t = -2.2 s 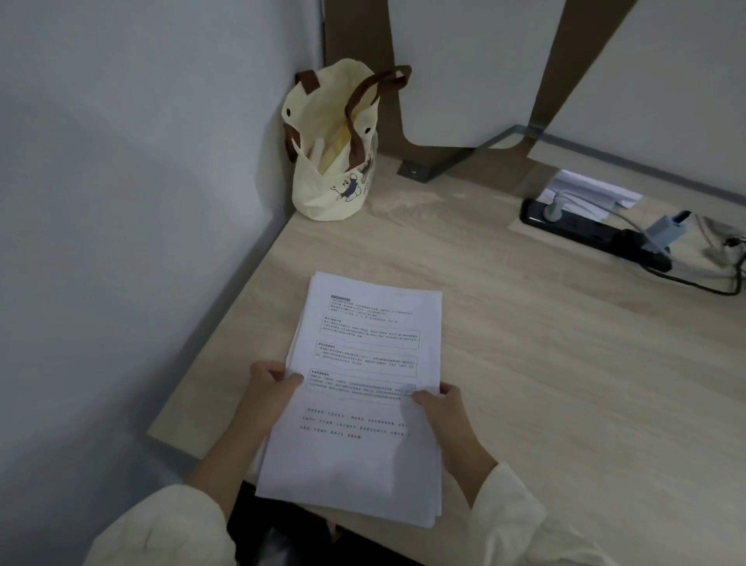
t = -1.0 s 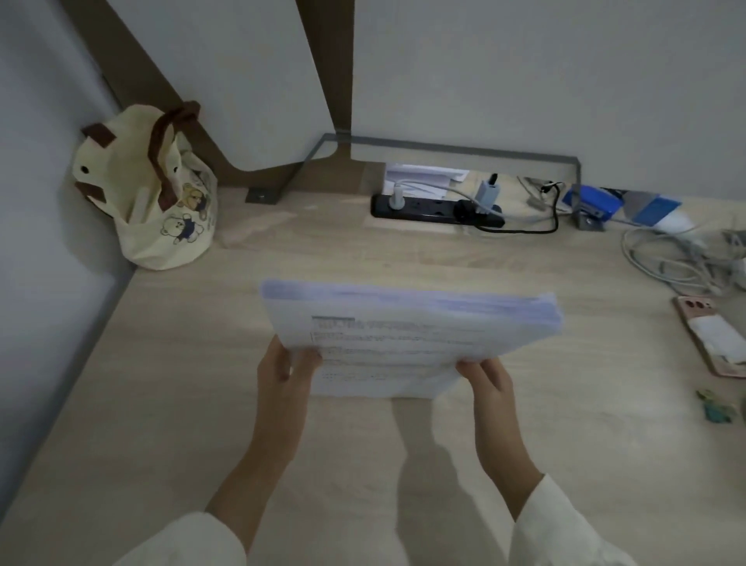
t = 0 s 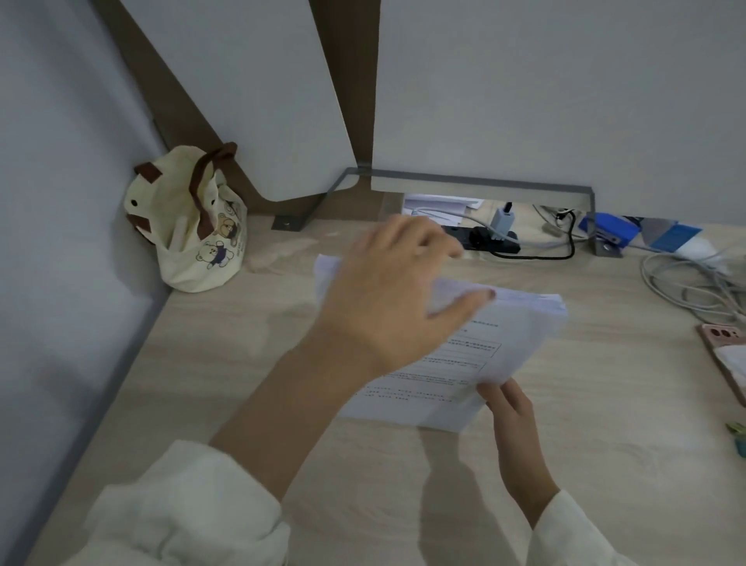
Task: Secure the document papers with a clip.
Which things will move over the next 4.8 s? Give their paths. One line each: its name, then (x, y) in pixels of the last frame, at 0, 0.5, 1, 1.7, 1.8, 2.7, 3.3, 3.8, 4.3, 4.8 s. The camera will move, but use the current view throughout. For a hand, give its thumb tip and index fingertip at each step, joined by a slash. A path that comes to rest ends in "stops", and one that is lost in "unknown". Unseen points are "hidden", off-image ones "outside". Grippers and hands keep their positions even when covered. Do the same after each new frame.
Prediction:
stack of printed white papers: (449, 356) (421, 377) (424, 333) (414, 396) (413, 378) (380, 339) (428, 369) (427, 350) (549, 416) (615, 411)
left hand: (492, 281)/(464, 244) (479, 314)/(470, 305) (340, 300)/(342, 310) (316, 404)/(318, 418) (314, 393)/(323, 385) (326, 344)/(324, 315) (351, 388)/(347, 358) (363, 386)/(364, 360) (511, 399)/(512, 402) (575, 389)/(579, 391)
right hand: (478, 382)/(466, 364) (477, 381)/(467, 371) (512, 368)/(505, 349) (502, 406)/(493, 405) (499, 391)/(486, 382) (459, 425)/(447, 391) (477, 392)/(470, 387) (487, 391)/(471, 374) (633, 426)/(616, 409) (705, 417)/(695, 399)

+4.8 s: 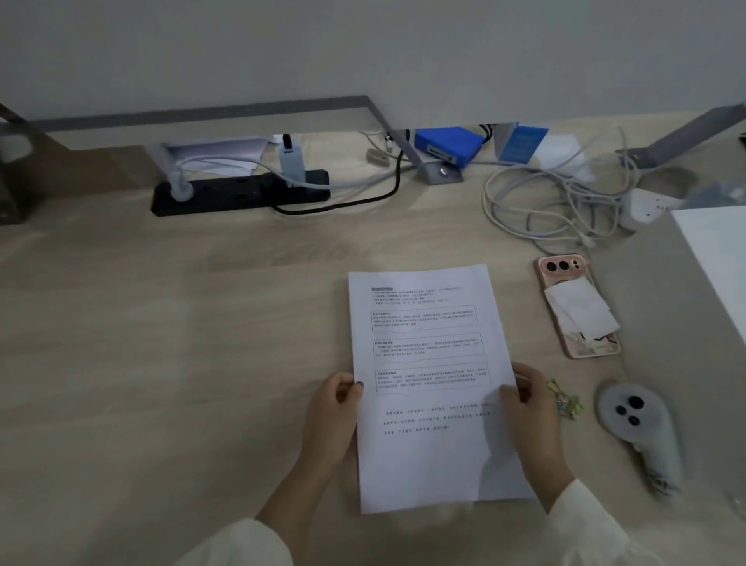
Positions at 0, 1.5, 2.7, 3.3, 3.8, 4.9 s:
stack of printed white papers: (434, 383) (382, 390) (389, 382) (389, 382) (388, 377) (390, 376)
yellow binder clip: (556, 391) (476, 368) (325, 311) (328, 301) (330, 303) (332, 289)
left hand: (359, 382)/(364, 384) (304, 400)/(310, 398) (312, 290)/(312, 315) (306, 295)/(284, 286) (304, 298)/(288, 294) (302, 294)/(304, 298)
right hand: (509, 387)/(505, 363) (481, 379)/(478, 361) (318, 285)/(332, 316) (321, 278)/(337, 304) (323, 282)/(339, 307) (326, 270)/(335, 288)

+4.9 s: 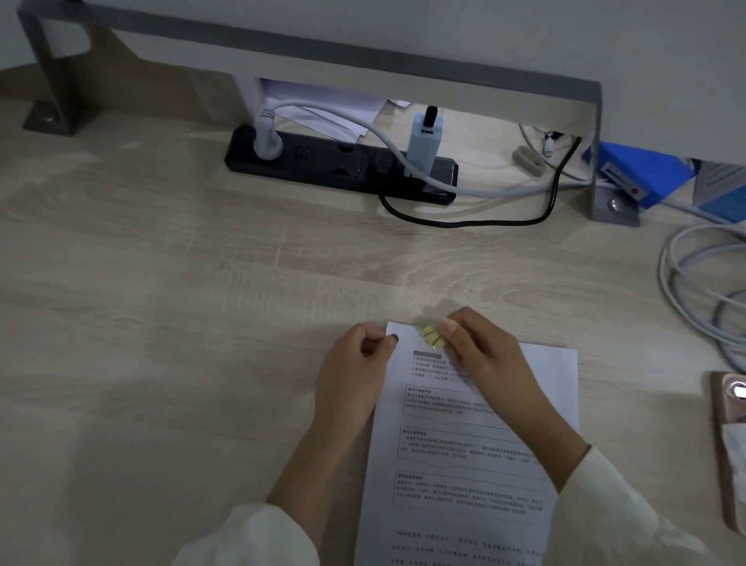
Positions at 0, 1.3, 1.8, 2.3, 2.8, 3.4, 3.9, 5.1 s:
stack of printed white papers: (469, 455) (476, 454) (454, 477) (454, 477) (454, 477) (454, 477) (454, 477) (466, 459)
yellow binder clip: (432, 336) (404, 331) stops
yellow binder clip: hidden hidden (645, 530) (625, 525) (602, 520) (534, 428) (517, 363) (482, 357)
left hand: (394, 333)/(393, 336) (393, 337)/(391, 337) (437, 394)/(436, 351) (484, 491)/(484, 433) (617, 514)/(602, 531) (535, 408)/(539, 447) (500, 345)/(494, 340) (475, 344)/(477, 344)
right hand: (440, 320)/(448, 349) (396, 309)/(392, 321) (630, 419)/(622, 437) (637, 526)/(635, 522) (607, 493)/(594, 492) (562, 404)/(588, 433) (521, 338)/(551, 393) (480, 330)/(502, 360)

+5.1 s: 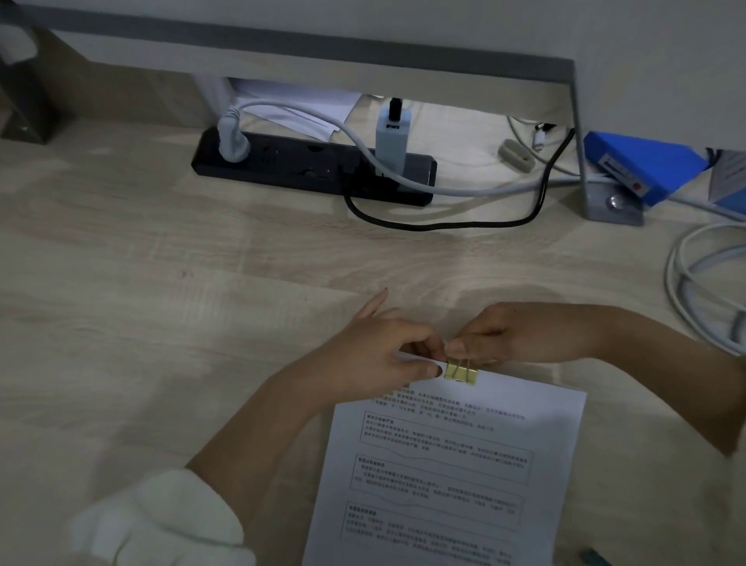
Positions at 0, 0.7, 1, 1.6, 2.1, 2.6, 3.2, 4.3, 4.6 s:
stack of printed white papers: (443, 484) (420, 496) (420, 496) (355, 541) (359, 543) (359, 543) (365, 504) (384, 520) (388, 519)
yellow binder clip: (460, 372) (439, 369) stops
teal binder clip: (594, 558) (594, 558) (594, 558) outside outside (568, 548) (572, 474) (556, 489) (542, 483)
left hand: (443, 361)/(446, 361) (430, 366)/(440, 338) (520, 512)/(524, 452) outside/(479, 538) outside (555, 502)/(552, 556) (515, 465)/(510, 407) (523, 460)/(526, 456) (517, 457)/(526, 460)
right hand: (442, 346)/(474, 378) (619, 411)/(638, 462) outside outside outside (583, 515)/outside (582, 447)/(596, 491) (534, 450)/(567, 483) (537, 441)/(545, 471)

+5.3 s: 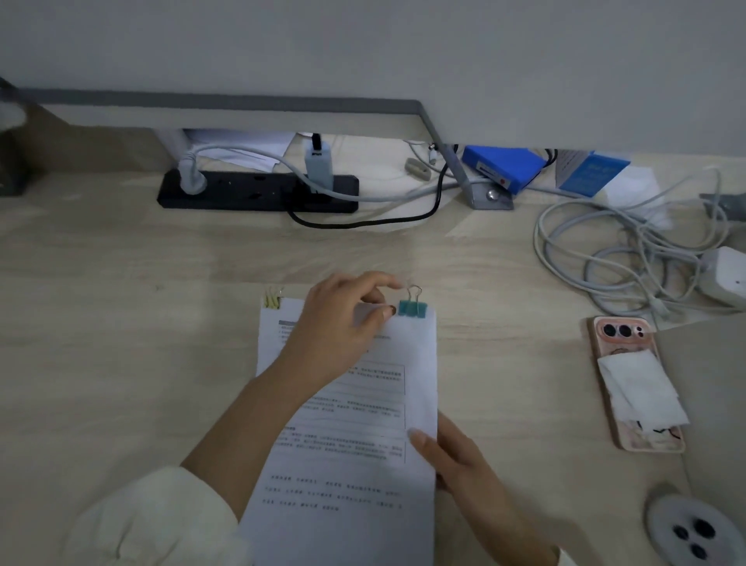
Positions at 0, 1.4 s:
stack of printed white papers: (344, 432) (31, 330)
left hand: (394, 302)/(409, 289) outside
right hand: (408, 427)/(396, 400) (16, 353)/(41, 302)

